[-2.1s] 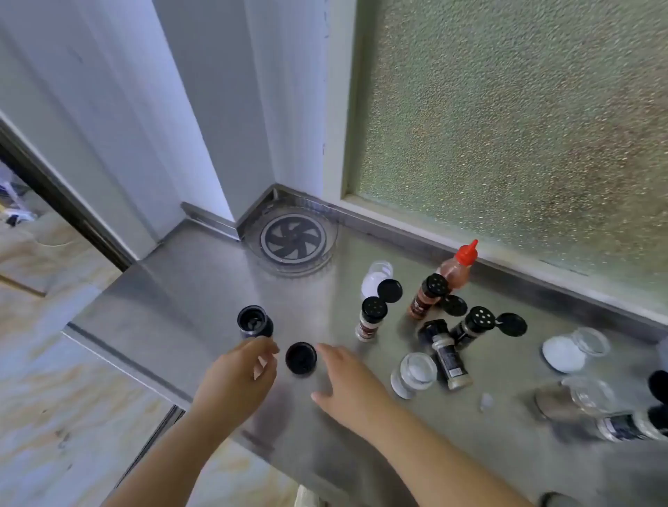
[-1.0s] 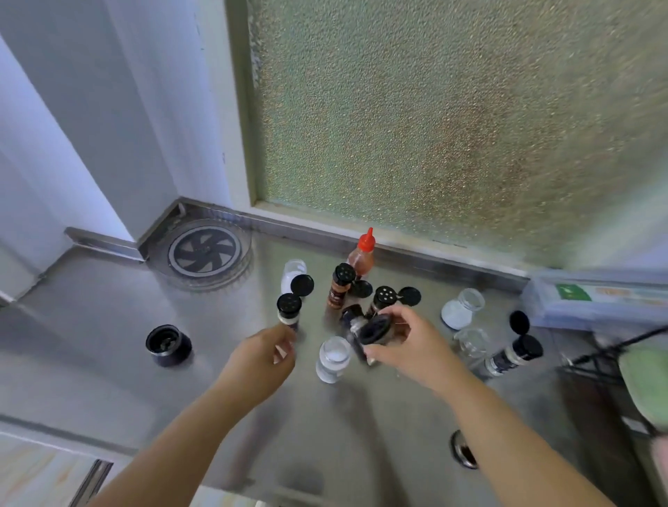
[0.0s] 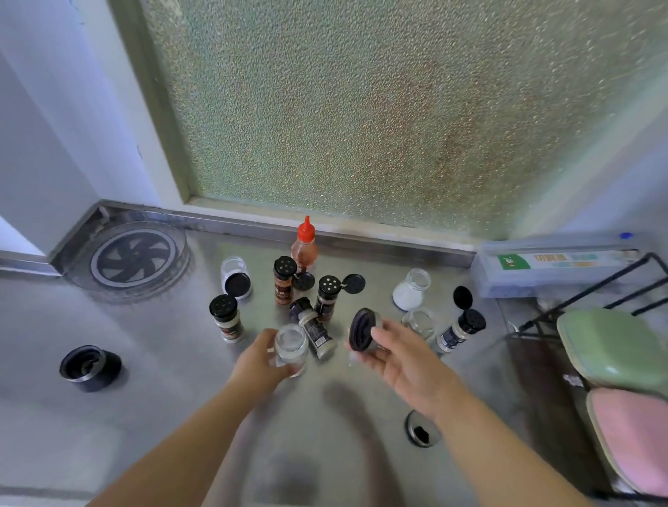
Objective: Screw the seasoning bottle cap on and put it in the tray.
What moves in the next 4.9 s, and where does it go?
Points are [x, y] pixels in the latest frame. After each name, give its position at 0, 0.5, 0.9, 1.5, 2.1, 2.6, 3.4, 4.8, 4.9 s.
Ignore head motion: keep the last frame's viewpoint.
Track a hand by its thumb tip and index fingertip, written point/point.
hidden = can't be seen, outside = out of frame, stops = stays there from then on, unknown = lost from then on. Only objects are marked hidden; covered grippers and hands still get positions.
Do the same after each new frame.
steel shaker cap: [364, 330] [404, 320] [467, 343] [439, 296] [413, 258] [438, 280] [461, 257] [425, 237] [437, 236]
glass jar of brown seasoning: [419, 324] [417, 325] [415, 326] [398, 306] [366, 278] [387, 287] [391, 272] [373, 259] [376, 258]
left hand: [301, 370]/[289, 341] [330, 337]/[332, 303] [424, 345]/[418, 308] [421, 337]/[421, 285] [401, 331]/[400, 247] [415, 327]/[413, 250] [437, 315]/[441, 247] [434, 301]/[427, 229] [435, 298]/[427, 232]
right hand: [363, 335]/[353, 326] [388, 330]/[402, 302] [455, 358]/[463, 322] [431, 325]/[415, 270] [409, 303]/[374, 227] [400, 229]/[438, 308] [461, 302]/[417, 210] [420, 290]/[401, 221] [407, 266]/[439, 239]

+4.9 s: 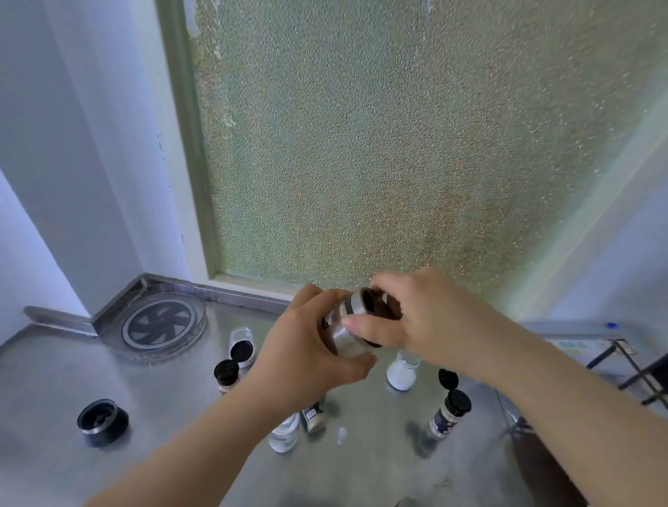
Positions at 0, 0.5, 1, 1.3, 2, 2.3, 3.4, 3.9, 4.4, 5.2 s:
steel shaker cap: [367, 312] [376, 319] [297, 330] [206, 337] [150, 316] stops
glass jar of brown seasoning: [341, 328] [339, 342] [272, 348] [199, 360] [154, 338] [163, 338] stops
black grinder cap: [102, 421] [102, 421] [102, 421] [102, 421] [102, 421] [105, 423] [341, 382] [343, 384] [367, 394] [357, 360]
left hand: [376, 360]/[370, 309] [387, 376]/[375, 328] [315, 376]/[303, 316] [231, 372]/[219, 333] [82, 420]/[86, 378] [100, 435]/[109, 397] [337, 399]/[351, 352] [237, 412]/[258, 390] [246, 412]/[268, 393] [238, 344]/[253, 333]
right hand: [336, 329]/[374, 315] [361, 367]/[349, 302] [276, 375]/[272, 312] [182, 367]/[193, 326] [139, 330]/[154, 310] [150, 332]/[160, 286] [351, 367]/[324, 376] [333, 385]/[337, 354] [355, 396]/[361, 370] [341, 370]/[353, 335]

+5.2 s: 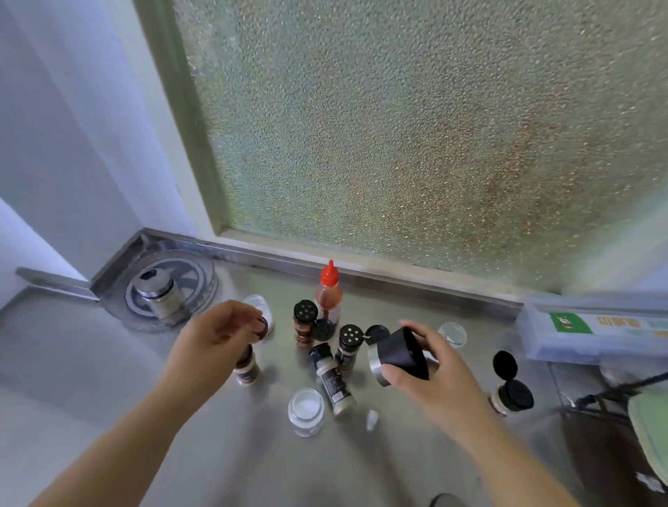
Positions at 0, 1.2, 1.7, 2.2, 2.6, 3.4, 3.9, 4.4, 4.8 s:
black grinder cap: [399, 356] [458, 318] [471, 322] [575, 269] [513, 238] [502, 192] hidden hidden hidden
glass bottle of white salt: [451, 337] [439, 346] [449, 344] [482, 301] [411, 299] [395, 380] [412, 383] [388, 338] [400, 317]
left hand: [246, 332]/[263, 322] [432, 359]/[428, 335] [468, 359]/[454, 325] [520, 338]/[519, 272] [442, 327]/[452, 221] [456, 431]/[469, 337] [472, 501]/[484, 384] [516, 435]/[495, 219] unknown
right hand: [378, 373]/[394, 326] [452, 338]/[452, 308] [468, 341]/[462, 311] [562, 312]/[546, 252] [490, 303]/[479, 237] unknown

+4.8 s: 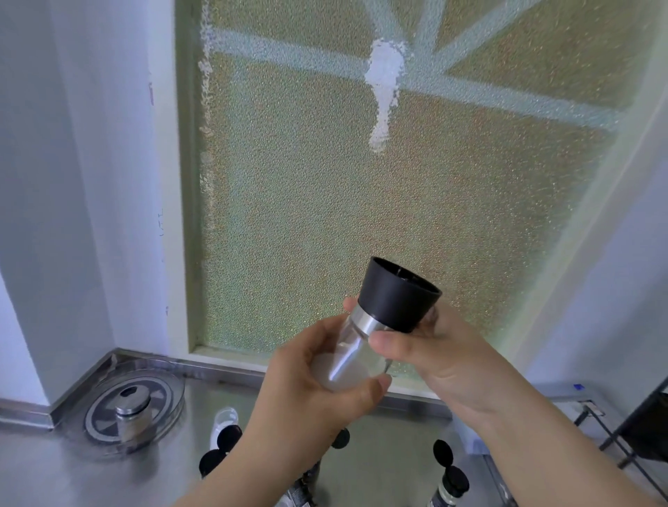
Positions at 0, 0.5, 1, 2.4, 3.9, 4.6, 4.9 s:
black grinder cap: [396, 298] [384, 292] [406, 274] [389, 294] [321, 286] [298, 289] [219, 301]
glass bottle of white salt: [353, 364] [341, 349] [362, 374] [364, 375] [297, 370] [283, 375] [211, 366]
left hand: [397, 392]/[382, 323] [379, 375]/[359, 287] [375, 392]/[381, 337] [391, 377]/[372, 335] [320, 363]/[320, 340] [305, 369]/[306, 324] [237, 374]/[238, 320]
right hand: [369, 363]/[348, 319] [330, 341]/[348, 309] [406, 318]/[361, 279] [369, 329]/[355, 301] [289, 335]/[283, 305] [271, 332]/[268, 311] [191, 350]/[199, 312]

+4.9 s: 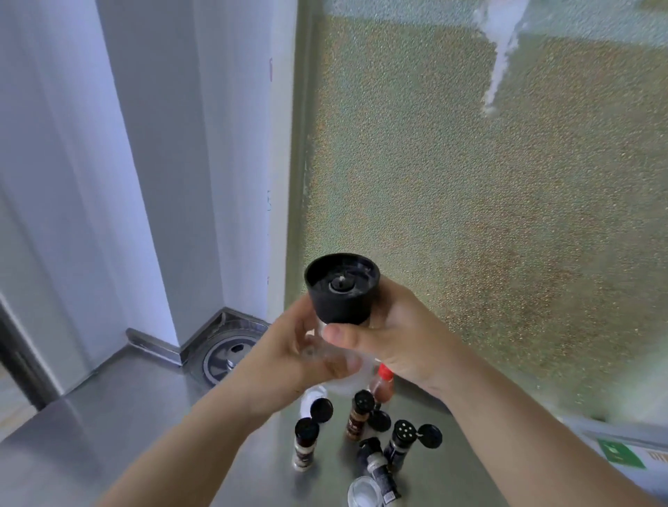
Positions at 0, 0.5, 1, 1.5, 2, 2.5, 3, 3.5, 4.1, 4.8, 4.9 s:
black grinder cap: [342, 286] [194, 309] [212, 343] [216, 348] stops
glass bottle of white salt: [339, 355] [197, 343] [216, 369] [219, 375] stops
cream bottle cap: hidden hidden hidden hidden hidden hidden outside outside outside [529, 422] [525, 415]
small clear bottle of white seasoning: [313, 399] [313, 399] [313, 399] [313, 399] [313, 395] [332, 353] outside outside outside [493, 441] [486, 434]
left hand: [358, 365]/[357, 308] [209, 342]/[200, 317] [219, 373]/[215, 351] [216, 369]/[221, 347] [315, 409]/[319, 373] [342, 371]/[345, 341] outside outside outside [566, 501]/[530, 412] [556, 489]/[531, 409]
right hand: [318, 334]/[320, 294] [260, 350]/[265, 329] [252, 371]/[252, 355] [288, 362]/[287, 347] [384, 430]/[382, 410] [434, 488]/[431, 469] outside outside outside [549, 469]/[492, 386] [545, 464]/[488, 378]

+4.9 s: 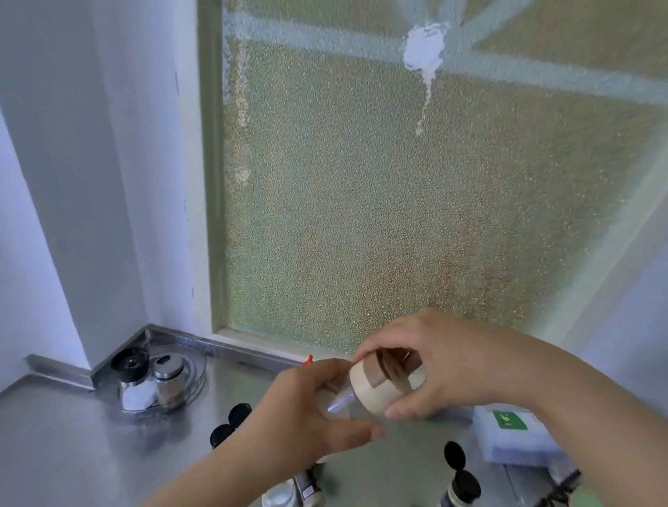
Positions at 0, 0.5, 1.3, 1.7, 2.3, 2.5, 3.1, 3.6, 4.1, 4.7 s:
cream bottle cap: [380, 381] [341, 366] [301, 364] [276, 372] [110, 327] [53, 331] [114, 350] stops
small clear bottle of white seasoning: [340, 399] [297, 382] [266, 383] [243, 400] [97, 347] [60, 345] [110, 372] [118, 372] [131, 372] hidden
left hand: [389, 435]/[377, 373] [347, 411]/[339, 352] [309, 412]/[303, 364] [291, 416]/[280, 371] [133, 343]/[119, 320] [84, 341]/[70, 322] [124, 362]/[124, 350] [126, 328]/[134, 305] [272, 439]/[281, 418] outside
right hand: [379, 415]/[345, 351] [313, 361]/[317, 358] [276, 356]/[294, 349] [248, 393]/[265, 365] [135, 357]/[159, 295] [152, 358]/[172, 319] [183, 378]/[203, 368] [201, 387]/[206, 363] [293, 456]/[293, 427] outside

